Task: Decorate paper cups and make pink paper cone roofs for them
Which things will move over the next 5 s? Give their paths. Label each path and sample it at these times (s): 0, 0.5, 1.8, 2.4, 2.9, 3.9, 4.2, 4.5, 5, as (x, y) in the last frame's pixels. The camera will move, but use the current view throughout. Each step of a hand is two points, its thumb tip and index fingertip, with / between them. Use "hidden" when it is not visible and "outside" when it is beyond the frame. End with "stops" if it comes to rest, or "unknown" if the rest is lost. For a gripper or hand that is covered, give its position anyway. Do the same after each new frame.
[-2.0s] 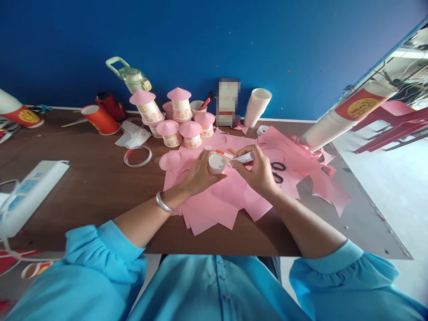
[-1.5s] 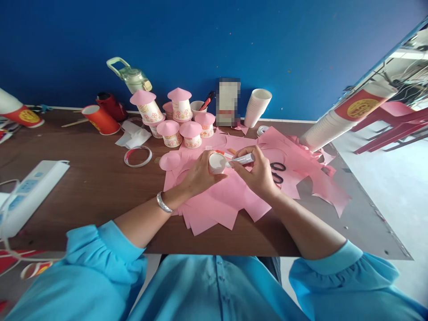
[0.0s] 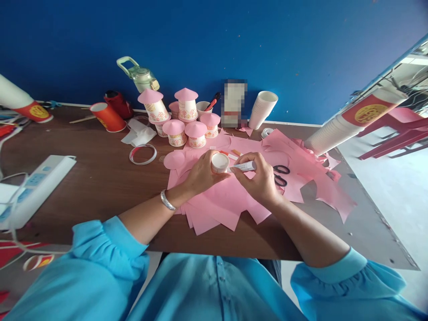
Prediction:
white glue tube: (243, 166) (245, 164) (237, 174) (250, 158) (250, 158) (250, 159) (250, 158) stops
left hand: (231, 173)/(222, 158) (228, 172)/(228, 157) (222, 165)/(218, 158) (225, 171)/(224, 153) (229, 172)/(223, 155) (226, 172)/(223, 157) (226, 173)/(223, 157) (226, 172)/(223, 157) (231, 175)/(225, 158)
right hand: (234, 168)/(241, 165) (235, 165)/(243, 163) (226, 175)/(233, 173) (237, 159)/(247, 157) (241, 153)/(247, 158) (236, 158)/(249, 159) (237, 157)/(250, 158) stops

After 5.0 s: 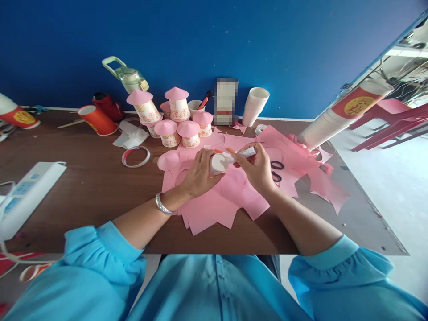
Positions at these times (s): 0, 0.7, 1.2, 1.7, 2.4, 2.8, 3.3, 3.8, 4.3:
small white patterned paper cup: (218, 163) (215, 164) (215, 162) (216, 162) (215, 171) stops
white glue tube: (244, 153) (246, 152) (242, 165) (245, 155) (234, 164) (226, 161) (226, 154) stops
left hand: (226, 173)/(219, 157) (226, 174)/(216, 154) (225, 169)/(216, 157) (226, 173)/(217, 155) (228, 172)/(227, 165) (223, 167)/(223, 160) (218, 158)/(213, 153) stops
right hand: (230, 153)/(243, 154) (240, 145)/(246, 150) (230, 165)/(240, 163) (238, 151)/(243, 154) (236, 161)/(232, 166) (240, 152)/(233, 163) (237, 159)/(229, 150) (237, 153)/(230, 154) (235, 158)/(231, 154)

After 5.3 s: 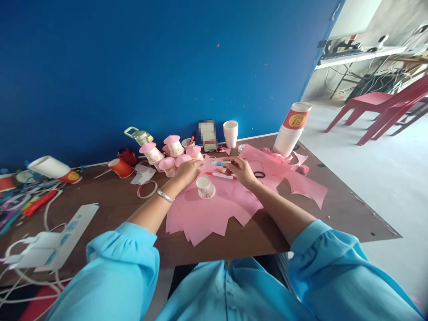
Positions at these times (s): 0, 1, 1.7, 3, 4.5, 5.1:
white glue tube: (219, 164) (215, 170) hidden (228, 157) stops
pink paper cone roof: (171, 188) (171, 188) (171, 188) (171, 188) (166, 185) (197, 182)
left hand: (200, 169)/(203, 166) (207, 170)/(211, 162) (193, 176)/(194, 176) (196, 179)/(196, 180) (168, 194)/(171, 181) (203, 194)/(204, 171)
right hand: (223, 163)/(223, 162) (223, 170)/(218, 169) (227, 151)/(217, 145) (221, 145)/(219, 148) (226, 175)/(224, 173) (202, 184)/(209, 191)

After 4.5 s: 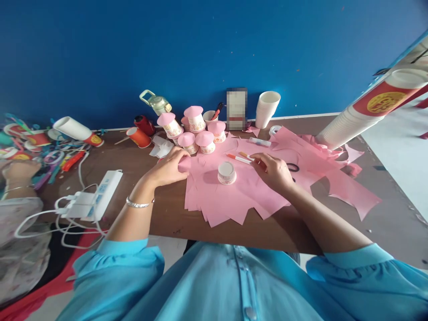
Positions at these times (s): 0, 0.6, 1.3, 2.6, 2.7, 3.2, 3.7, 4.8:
pink paper cone roof: (185, 164) (223, 171) (227, 167) (227, 169) (227, 169) (227, 168) (226, 169) (235, 175)
left hand: (187, 174)/(190, 160) (228, 184)/(233, 160) (222, 161)/(218, 157) (220, 164)/(220, 161) (220, 164)/(220, 161) (217, 159)/(218, 159) (230, 182)/(229, 165) (235, 185)/(233, 169)
right hand: (253, 163)/(249, 160) (231, 176)/(235, 183) (237, 168)/(244, 175) (236, 170)/(240, 176) (237, 169)/(240, 176) (240, 164)/(240, 166) (233, 175)/(233, 158) (229, 179)/(226, 166)

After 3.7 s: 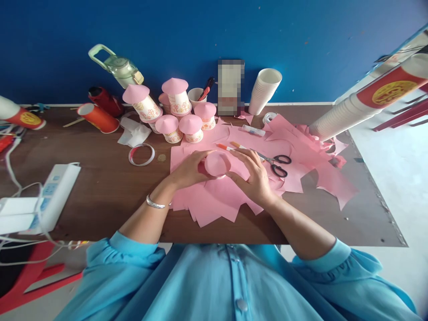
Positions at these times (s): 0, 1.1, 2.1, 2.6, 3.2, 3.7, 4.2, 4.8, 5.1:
small white patterned paper cup: (216, 173) hidden hidden hidden hidden hidden hidden hidden (228, 182)
pink paper cone roof: (217, 163) (227, 170) stops
left hand: (221, 178)/(220, 157) (226, 179)/(224, 163) (225, 179)/(222, 166) (224, 185)/(224, 160) (222, 162)/(212, 171) (222, 165)/(215, 171) (220, 164)/(214, 168) (242, 183)/(251, 154) (240, 175)/(252, 162)
right hand: (226, 171)/(227, 152) (221, 175)/(218, 160) (221, 174)/(215, 162) (222, 176)/(223, 154) (222, 177)/(226, 150) (221, 177)/(224, 152) (226, 176)/(231, 149) (270, 139)/(271, 132) (271, 138)/(270, 133)

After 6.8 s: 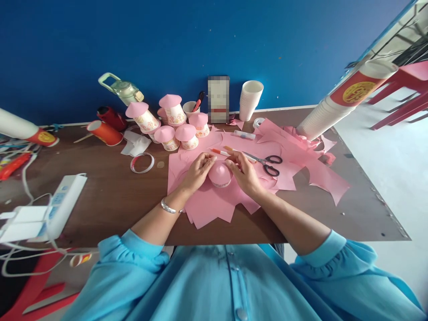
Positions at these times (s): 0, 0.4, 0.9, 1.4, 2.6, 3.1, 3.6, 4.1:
pink paper cone roof: (220, 173) (220, 173) (220, 172) (217, 160) (218, 167) (220, 168) (223, 169) (228, 167)
left hand: (217, 156)/(214, 161) (214, 158)/(213, 159) (222, 186)/(226, 169) (221, 172)/(213, 157) (223, 179)/(220, 157) (225, 182)/(219, 158) (229, 176)/(229, 146) (239, 169)/(242, 158)
right hand: (226, 160)/(226, 155) (226, 160)/(225, 152) (228, 160)/(226, 149) (224, 165)/(226, 143) (213, 172)/(209, 153) (219, 166)/(215, 150) (240, 151)/(235, 148) (254, 145)/(250, 136)

